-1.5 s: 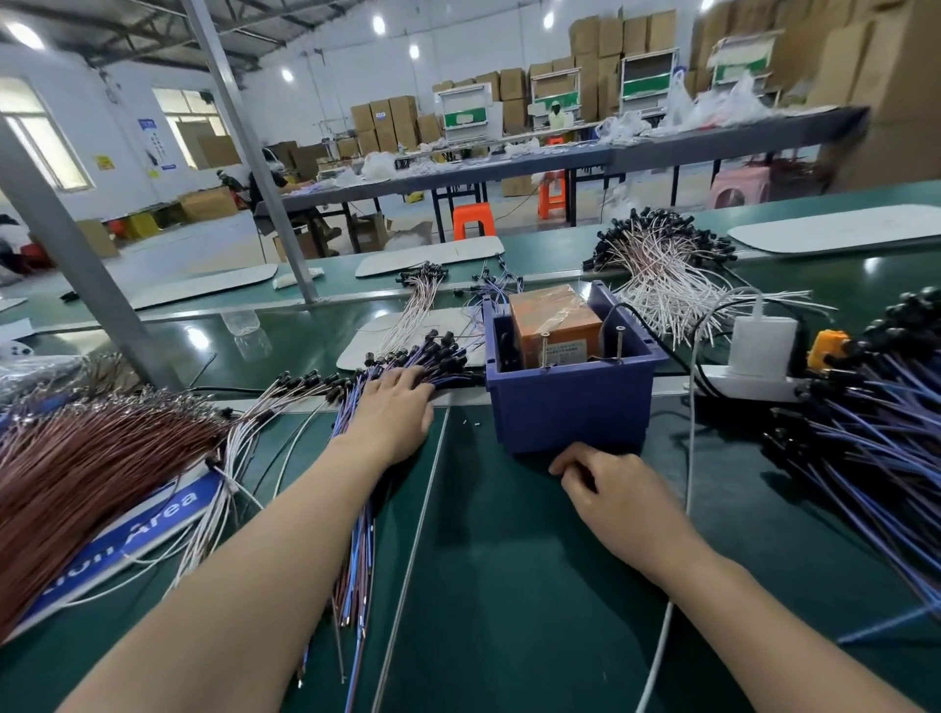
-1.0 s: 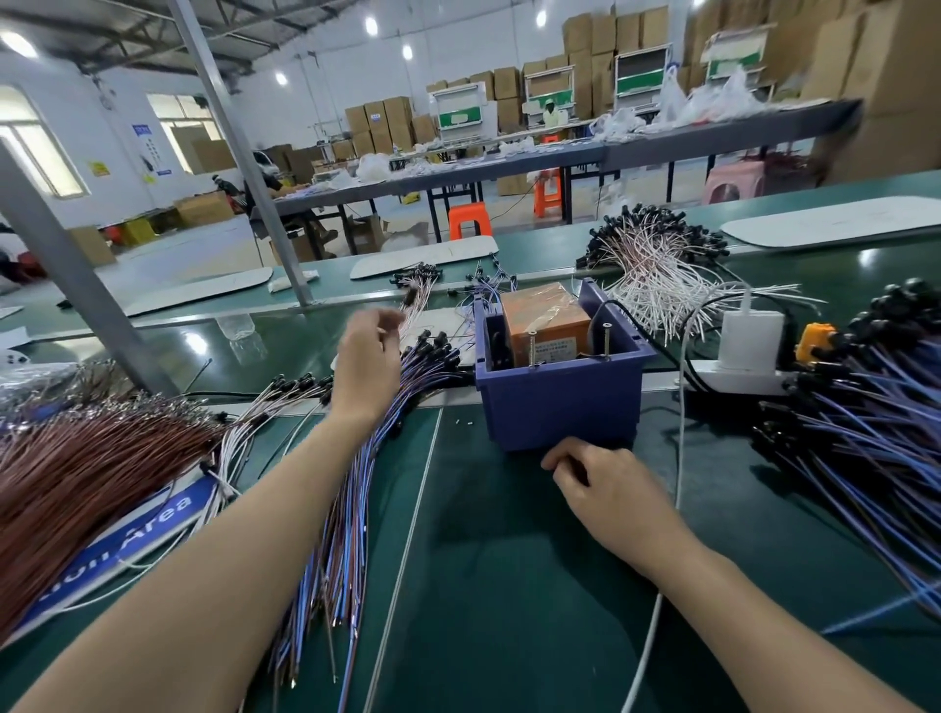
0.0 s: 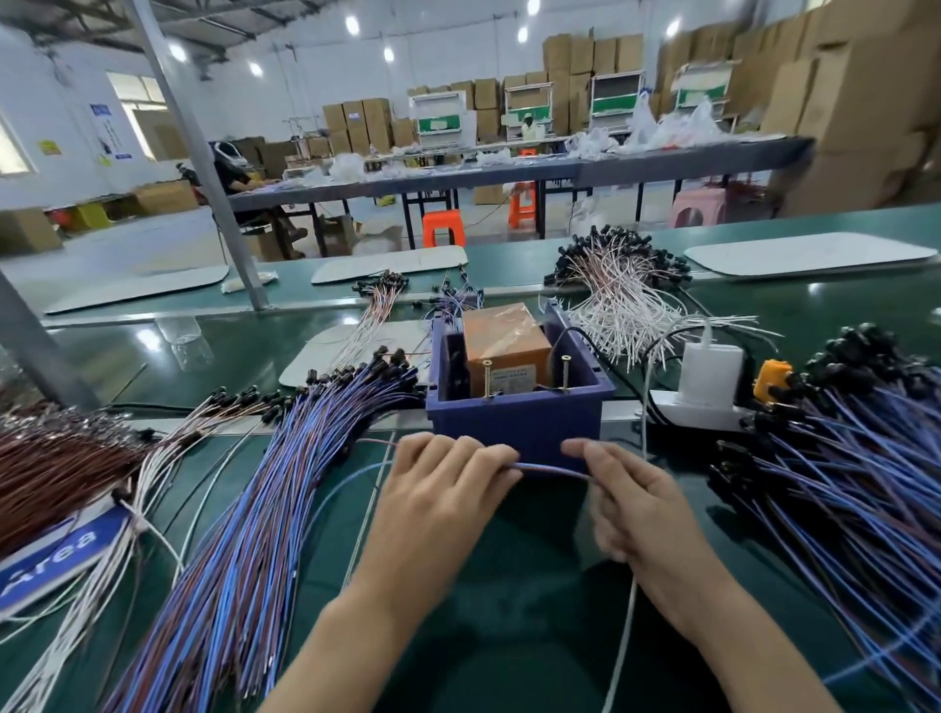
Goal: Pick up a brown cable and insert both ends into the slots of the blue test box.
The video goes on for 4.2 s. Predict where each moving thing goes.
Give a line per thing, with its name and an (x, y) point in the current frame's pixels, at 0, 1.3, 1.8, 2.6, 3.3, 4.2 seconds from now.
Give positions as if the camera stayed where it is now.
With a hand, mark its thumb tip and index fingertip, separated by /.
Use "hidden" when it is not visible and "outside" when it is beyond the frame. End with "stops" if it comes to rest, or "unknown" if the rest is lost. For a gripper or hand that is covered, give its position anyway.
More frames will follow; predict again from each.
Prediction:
blue and brown cable with black indicator lamp: (375, 468) (545, 566) (498, 585) (521, 548) stops
left hand: (514, 462)/(506, 450) (560, 542)/(594, 514) (528, 463)/(547, 458) (471, 430)/(470, 406) (465, 431)/(467, 395) (468, 434)/(466, 388)
right hand: (594, 449)/(560, 447) (592, 454)/(563, 468) (532, 474)/(505, 467) (592, 428)/(588, 418) (593, 426)/(589, 418) (593, 429)/(582, 418)

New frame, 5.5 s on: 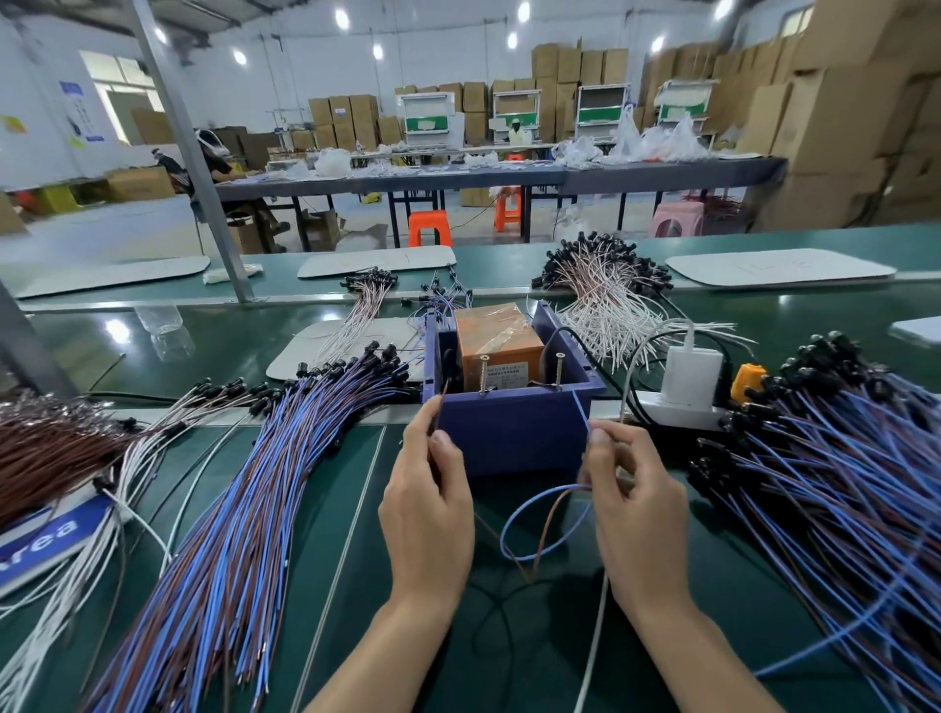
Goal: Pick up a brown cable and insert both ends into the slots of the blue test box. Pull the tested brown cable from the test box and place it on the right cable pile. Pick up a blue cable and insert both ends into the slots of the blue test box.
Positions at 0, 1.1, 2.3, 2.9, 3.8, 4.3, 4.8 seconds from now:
blue and brown cable with black indicator lamp: (525, 556) (845, 274) hidden hidden hidden hidden hidden
blue and brown cable with black indicator lamp: hidden hidden hidden hidden hidden (356, 155) (431, 614)
left hand: (440, 437)/(439, 398) (820, 311)/(804, 320) (675, 554)/(692, 545) (355, 414)/(361, 416) (359, 383)/(362, 381) (342, 202)/(339, 176) (603, 503)/(603, 494)
right hand: (601, 436)/(588, 435) outside (763, 457)/(724, 443) (475, 485)/(458, 485) (504, 471)/(480, 471) (531, 444)/(504, 444) (668, 399)/(616, 408)

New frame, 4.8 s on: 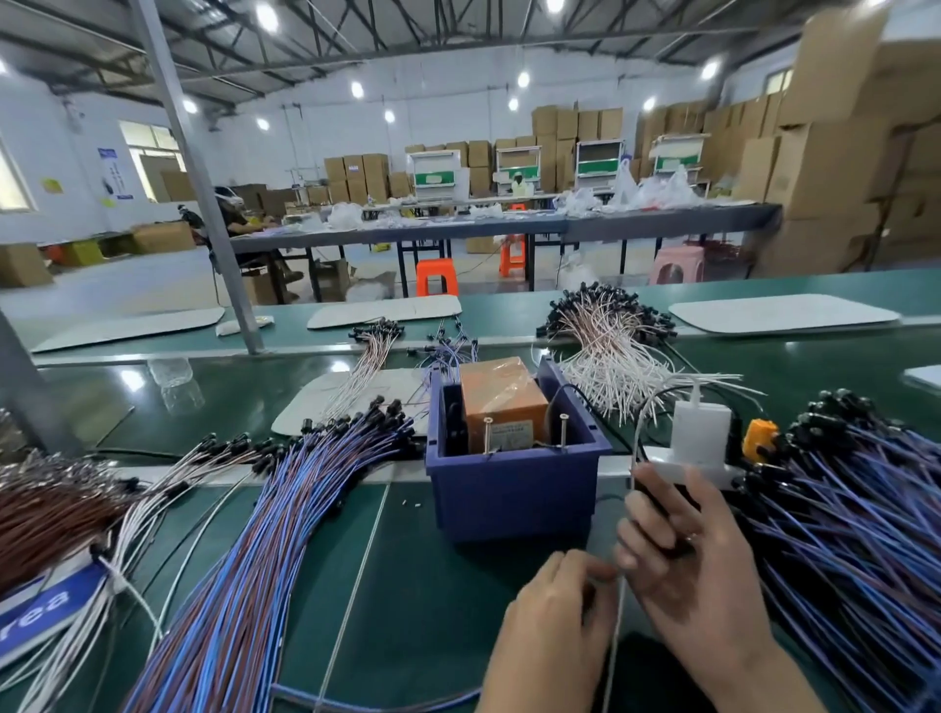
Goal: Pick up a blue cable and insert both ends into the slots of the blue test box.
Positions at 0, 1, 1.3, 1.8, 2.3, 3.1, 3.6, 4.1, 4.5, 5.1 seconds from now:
blue and brown cable with black indicator lamp: (434, 703) (592, 626) (566, 567) (556, 620) (582, 562) (539, 605) (532, 606) (527, 617) stops
left hand: (615, 574)/(615, 564) (616, 598)/(616, 586) (607, 586)/(606, 586) (524, 521)/(519, 468) (564, 560)/(579, 530) (482, 509)/(493, 501) (447, 503)/(452, 509) (458, 511)/(463, 517) stops
right hand: (677, 463)/(624, 471) (595, 492)/(543, 511) (570, 497)/(537, 538) (517, 537)/(507, 568) (567, 512)/(533, 497) (581, 494)/(549, 486) (613, 489)/(600, 474) (600, 490)/(587, 487) (604, 490)/(589, 487) (610, 491)/(589, 480)

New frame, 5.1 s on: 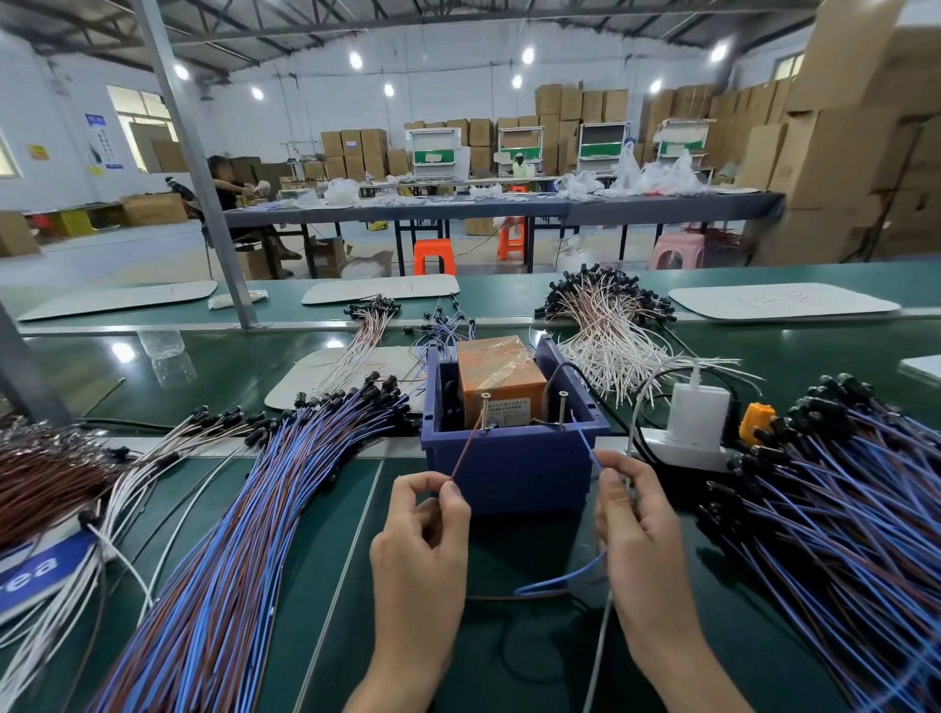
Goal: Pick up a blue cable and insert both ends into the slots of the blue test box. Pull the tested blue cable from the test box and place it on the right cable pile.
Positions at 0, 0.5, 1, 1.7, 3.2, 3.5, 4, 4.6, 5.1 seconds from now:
blue and brown cable with black indicator lamp: (522, 592) (520, 595) (522, 597) (521, 599) outside outside outside hidden hidden
left hand: (455, 487)/(456, 499) (455, 486)/(460, 498) (455, 487)/(458, 496) (460, 487)/(462, 496) outside outside (893, 278)/outside (758, 465)/(770, 485) (387, 501)/(385, 526)

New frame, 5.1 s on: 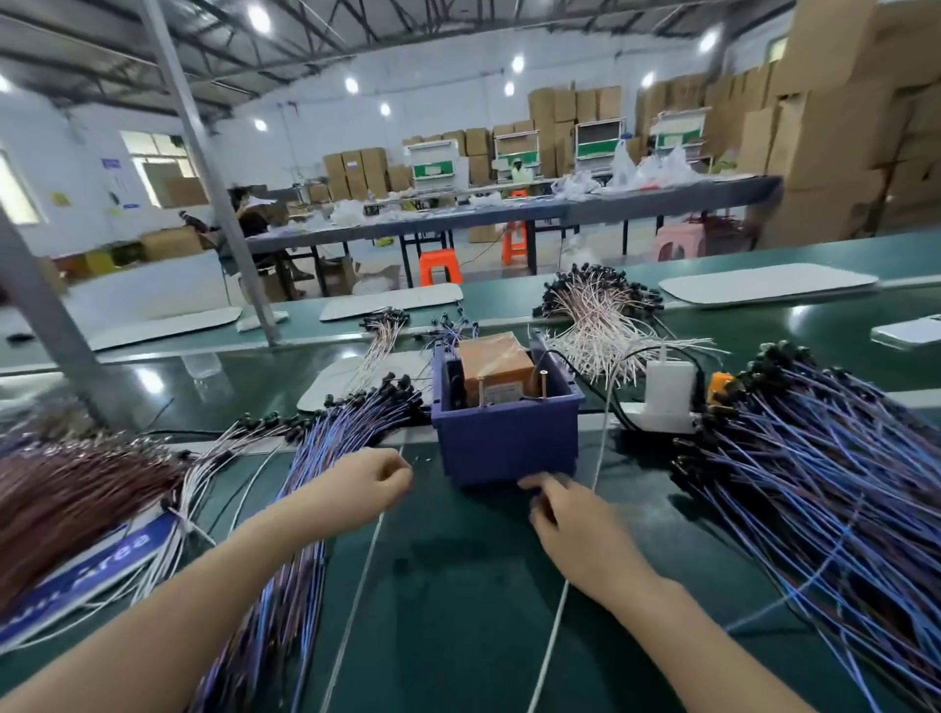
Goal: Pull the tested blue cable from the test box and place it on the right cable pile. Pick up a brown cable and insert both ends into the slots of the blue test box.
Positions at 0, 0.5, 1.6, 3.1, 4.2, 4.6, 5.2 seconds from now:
blue and brown cable with black indicator lamp: hidden hidden (428, 367) (571, 604) (536, 612) (534, 623) (534, 531)
left hand: (406, 470)/(406, 490) (325, 429)/(316, 426) (404, 388)/(429, 360) (562, 505)/(581, 494) (567, 503)/(572, 499) (543, 495)/(541, 511) (422, 455)/(436, 426)
right hand: (532, 494)/(517, 477) (544, 490)/(529, 478) (567, 467)/(580, 426) (608, 456)/(573, 471) (572, 474)/(552, 472) (550, 476)/(531, 473) (605, 448)/(597, 412)

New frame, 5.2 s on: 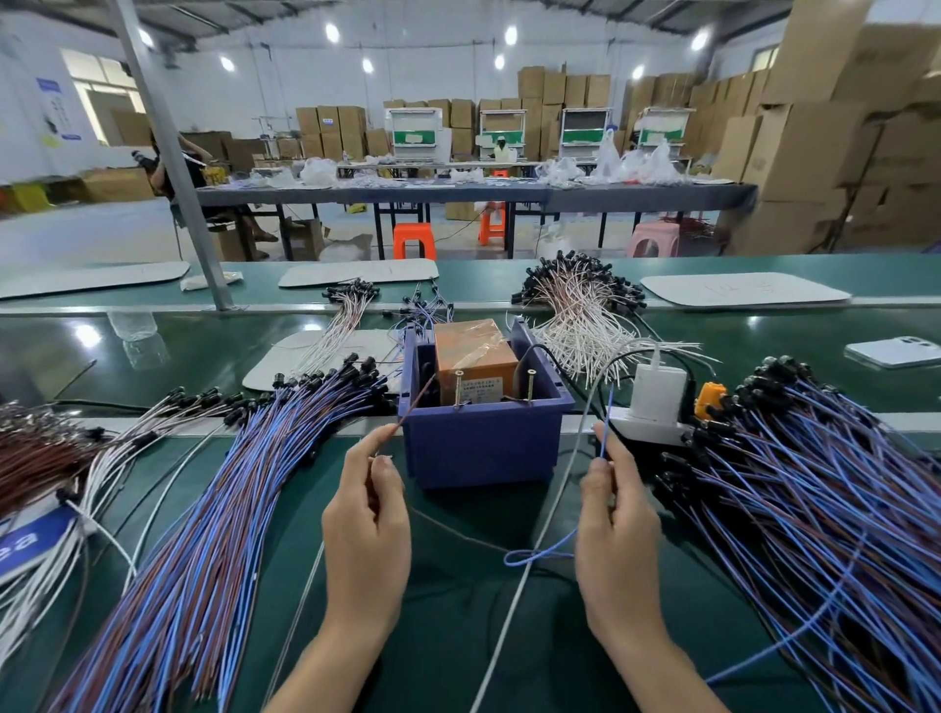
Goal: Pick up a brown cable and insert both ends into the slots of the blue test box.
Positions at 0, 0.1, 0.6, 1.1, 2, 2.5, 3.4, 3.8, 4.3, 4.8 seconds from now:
left hand: (385, 460)/(404, 428) (387, 455)/(408, 434) (398, 461)/(409, 440) (414, 466)/(428, 447) stops
right hand: (595, 464)/(589, 422) (586, 462)/(583, 418) (584, 468)/(576, 450) (575, 468)/(561, 451) (573, 470)/(556, 450) stops

